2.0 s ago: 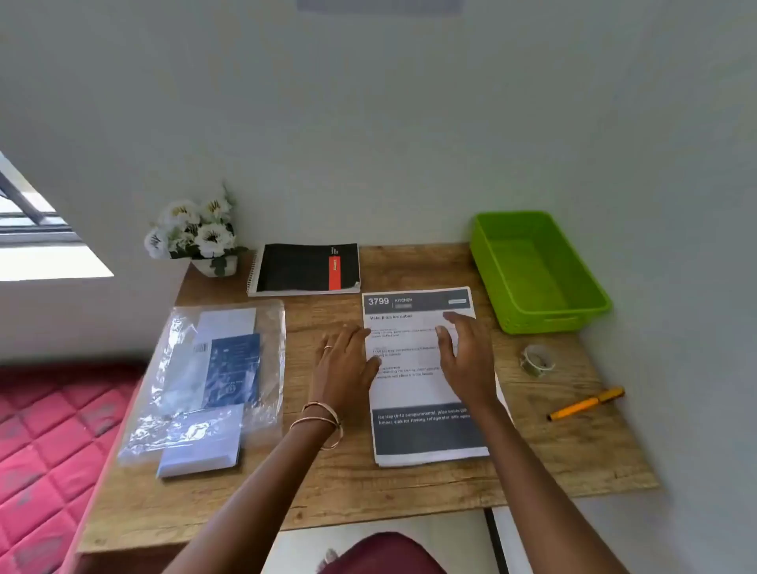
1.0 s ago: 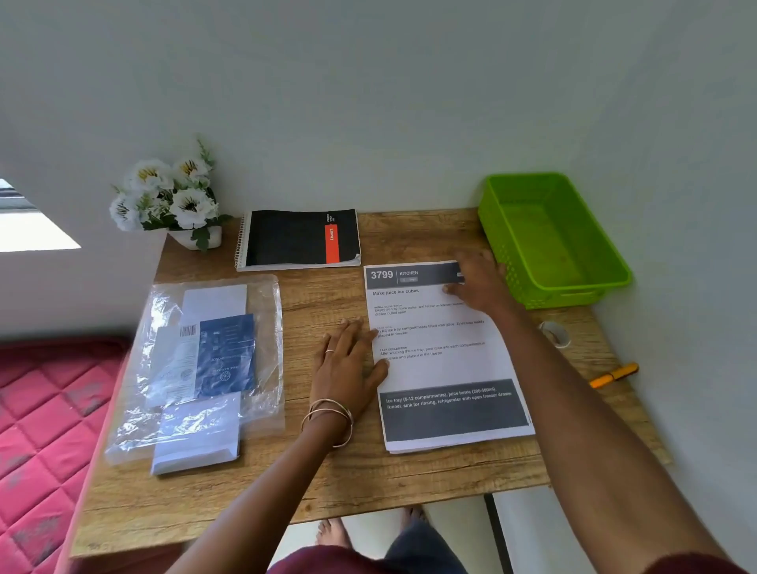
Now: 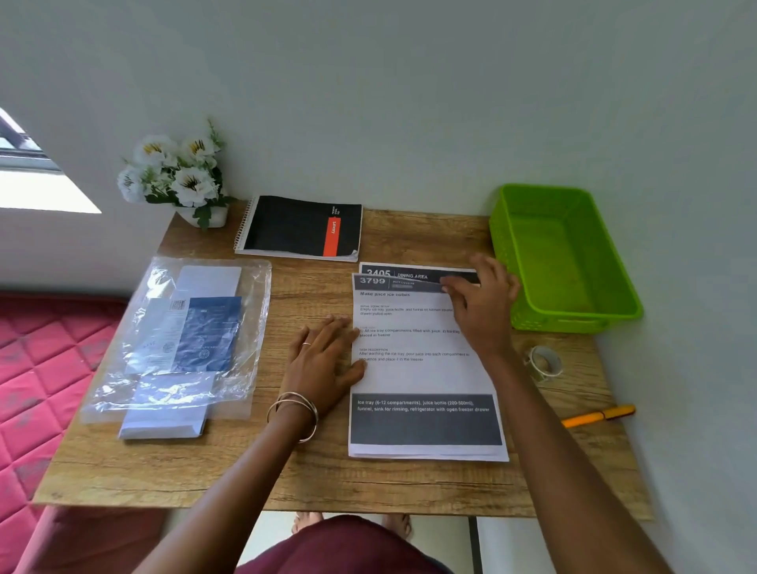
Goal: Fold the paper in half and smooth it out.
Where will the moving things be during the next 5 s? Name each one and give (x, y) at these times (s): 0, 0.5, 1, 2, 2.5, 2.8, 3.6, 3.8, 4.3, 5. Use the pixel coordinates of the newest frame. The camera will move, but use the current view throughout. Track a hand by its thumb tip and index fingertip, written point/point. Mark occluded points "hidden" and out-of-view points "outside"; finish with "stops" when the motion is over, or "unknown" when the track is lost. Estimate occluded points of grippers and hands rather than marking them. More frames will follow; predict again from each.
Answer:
printed paper sheet: (423, 361) (420, 371) (416, 371) (419, 375) (419, 375) (423, 381) (424, 379) (423, 373) (417, 357) (422, 355)
left hand: (362, 360)/(356, 328) (363, 361)/(351, 307) (368, 340)/(367, 328) (368, 343)/(368, 327) (374, 361)/(376, 336) (377, 374)/(372, 339) (383, 378)/(375, 349) (377, 367)/(379, 352) (367, 348)/(371, 334) (377, 380)/(384, 348)
right hand: (451, 285)/(446, 280) (450, 355)/(438, 345) (447, 355)/(436, 344) (459, 338)/(464, 321) (426, 426)/(422, 386) (435, 458)/(425, 419) (462, 460)/(437, 427) (444, 433)/(429, 410) (452, 362)/(443, 354) (428, 406)/(436, 357)

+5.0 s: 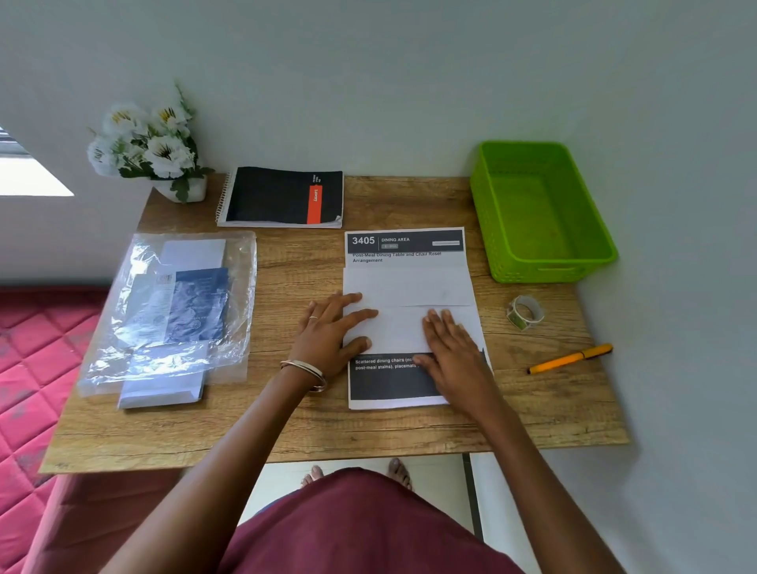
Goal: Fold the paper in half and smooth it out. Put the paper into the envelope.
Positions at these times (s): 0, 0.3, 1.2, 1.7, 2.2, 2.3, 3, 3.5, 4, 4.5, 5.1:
printed paper sheet: (409, 308) (410, 308) (409, 293) (402, 296) (402, 295) (402, 294) (403, 286) (382, 311) (374, 310) (390, 310) (390, 310)
left hand: (368, 337)/(373, 307) (374, 358)/(372, 309) (356, 275)/(350, 264) (360, 293)/(360, 270) (366, 307)/(366, 274) (368, 313)/(366, 273) (342, 260)/(335, 239) (328, 312)/(327, 295) (260, 323)/(260, 309) (147, 412)/(155, 394) (145, 391)/(151, 391)
right hand: (418, 355)/(424, 312) (450, 360)/(440, 328) (465, 298)/(464, 289) (452, 300)/(459, 265) (412, 304)/(423, 269) (433, 305)/(448, 269) (457, 277)/(460, 271) (431, 303)/(447, 287) (398, 304)/(399, 295) (229, 364)/(222, 342) (214, 384)/(211, 357)

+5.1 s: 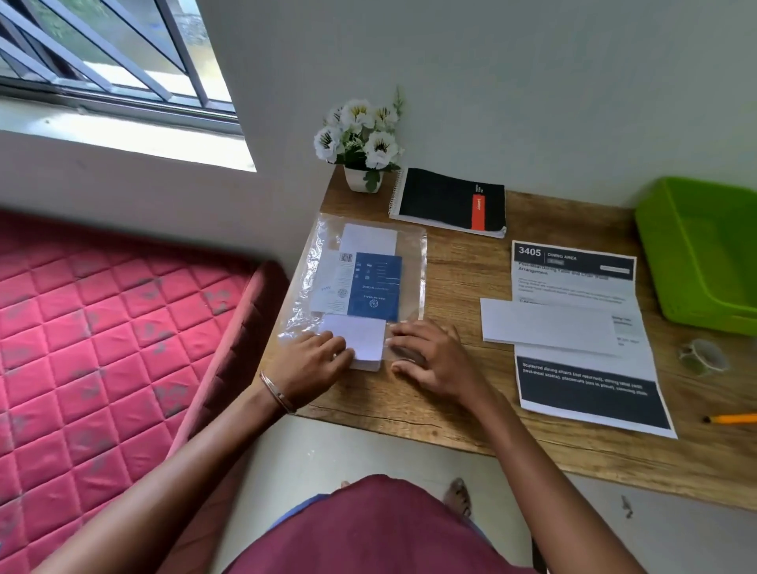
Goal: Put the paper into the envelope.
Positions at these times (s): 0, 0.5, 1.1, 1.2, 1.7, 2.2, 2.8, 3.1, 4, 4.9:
white envelope: (360, 296) (333, 345) (332, 343) (337, 335) (339, 227) (398, 197) (576, 276) (634, 265) (524, 254) (533, 276)
stack of white envelopes: (352, 343) (338, 377) (329, 385) (333, 377) (340, 360) stops
left hand: (339, 353)/(341, 355) (336, 283)/(332, 293) (314, 281)/(313, 287) (305, 272)/(305, 279) (254, 108)/(267, 116) (329, 117)/(338, 137) (488, 229)/(458, 201) (658, 345)/(696, 210) (565, 224)/(560, 216) (568, 314)/(571, 216)
right hand: (394, 360)/(389, 335) (391, 354)/(387, 335) (361, 394)/(353, 371) (364, 387)/(359, 360) (376, 365)/(378, 352) (507, 265)/(484, 261) (679, 296)/(671, 284) (754, 254)/(748, 245) (632, 298)/(639, 276) (667, 276)/(670, 247)

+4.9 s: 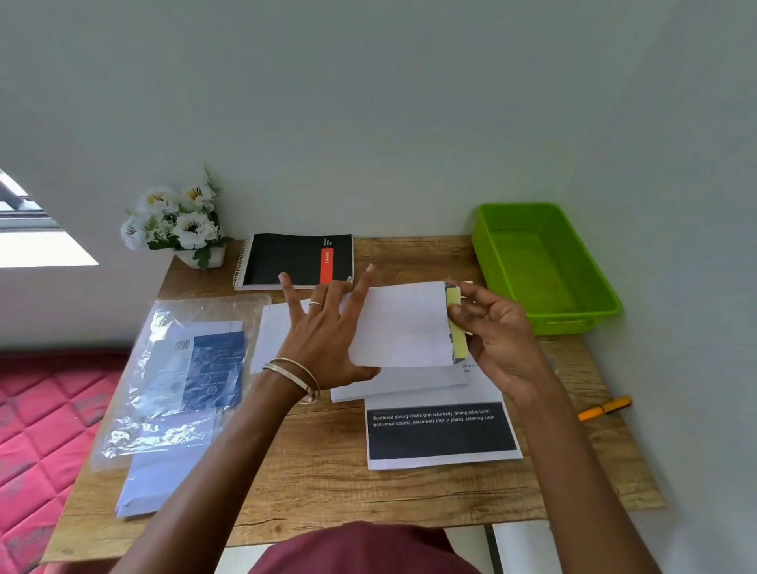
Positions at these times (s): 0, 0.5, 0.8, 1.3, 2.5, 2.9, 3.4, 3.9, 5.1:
printed paper sheet: (400, 380) (400, 380) (400, 380) (400, 380) (395, 371) (395, 369) (465, 298) (459, 306) hidden
white envelope: (357, 328) (341, 337) (332, 343) (339, 351) (297, 333) (306, 336) (308, 336) (301, 340) (336, 357)
left hand: (382, 364)/(363, 268) (375, 367)/(367, 277) (373, 373)/(367, 286) (380, 377)/(368, 289) (334, 356)/(318, 294) (343, 361)/(327, 293) (339, 364)/(322, 297) (340, 364)/(318, 296) (379, 381)/(356, 307)
right hand: (448, 312)/(445, 284) (449, 322)/(442, 316) (438, 324)/(439, 311) (419, 336)/(446, 308) (437, 354)/(466, 349) (427, 365)/(461, 350) (513, 301)/(523, 296) (516, 297)/(524, 289) (428, 322)/(421, 320)

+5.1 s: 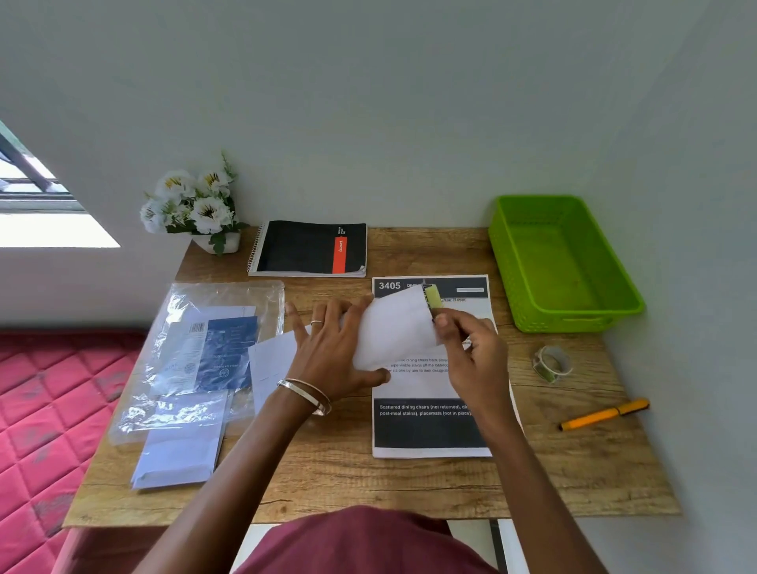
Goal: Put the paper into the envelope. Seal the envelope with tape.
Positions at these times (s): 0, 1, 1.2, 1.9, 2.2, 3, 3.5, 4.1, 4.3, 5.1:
white envelope: (345, 346) (369, 366) (371, 371) (370, 373) (367, 354) (397, 320) (403, 368) stops
left hand: (388, 372)/(368, 296) (420, 365)/(385, 301) (398, 320)/(391, 312) (424, 287)/(423, 294) (406, 268)/(408, 276) (314, 274)/(325, 276) (337, 351)/(322, 334) (396, 382)/(397, 349) (398, 382)/(397, 348) (515, 377)/(518, 366)
right hand: (439, 314)/(432, 312) (435, 329)/(462, 297) (437, 328)/(453, 307) (438, 313)/(438, 307) (447, 321)/(438, 311) (470, 331)/(484, 314) (468, 362)/(487, 342) (426, 375)/(427, 350) (460, 374)/(451, 356) (537, 374)/(546, 372)

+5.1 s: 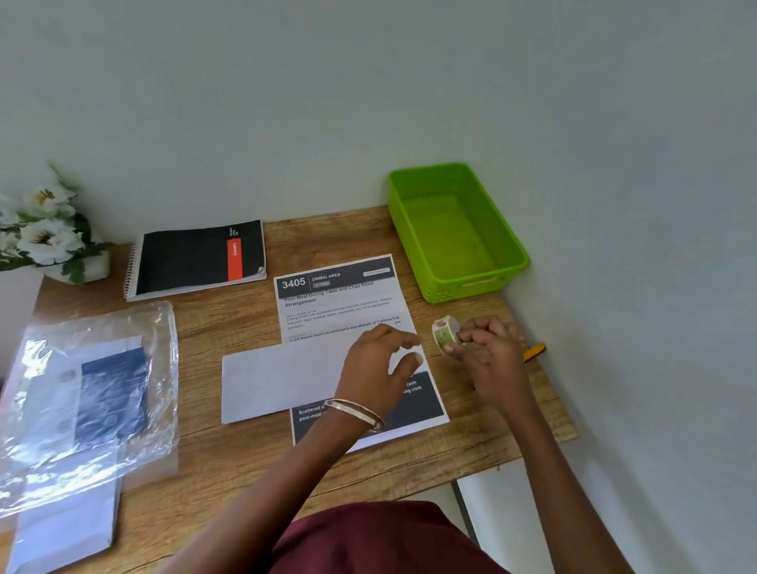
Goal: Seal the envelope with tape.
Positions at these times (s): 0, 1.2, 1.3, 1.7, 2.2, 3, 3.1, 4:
small tape roll: (447, 334) (419, 337) (424, 335) (465, 329) stops
green piece of tape: hidden (407, 335) (402, 330) (376, 326) (371, 335) (383, 352) (382, 352) (381, 333)
left hand: (419, 354)/(422, 342) (396, 325)/(396, 330) (391, 321)/(389, 328) (363, 320)/(365, 319) (359, 328)/(361, 327) (373, 352)/(370, 340) (371, 350)/(372, 336) (376, 332)/(373, 326)
right hand: (442, 345)/(450, 341) (417, 358)/(422, 344) (423, 353)/(424, 341) (456, 335)/(463, 329) (446, 323)/(459, 319) (386, 353)/(386, 332) (388, 350)/(386, 335) (388, 324)/(388, 323)

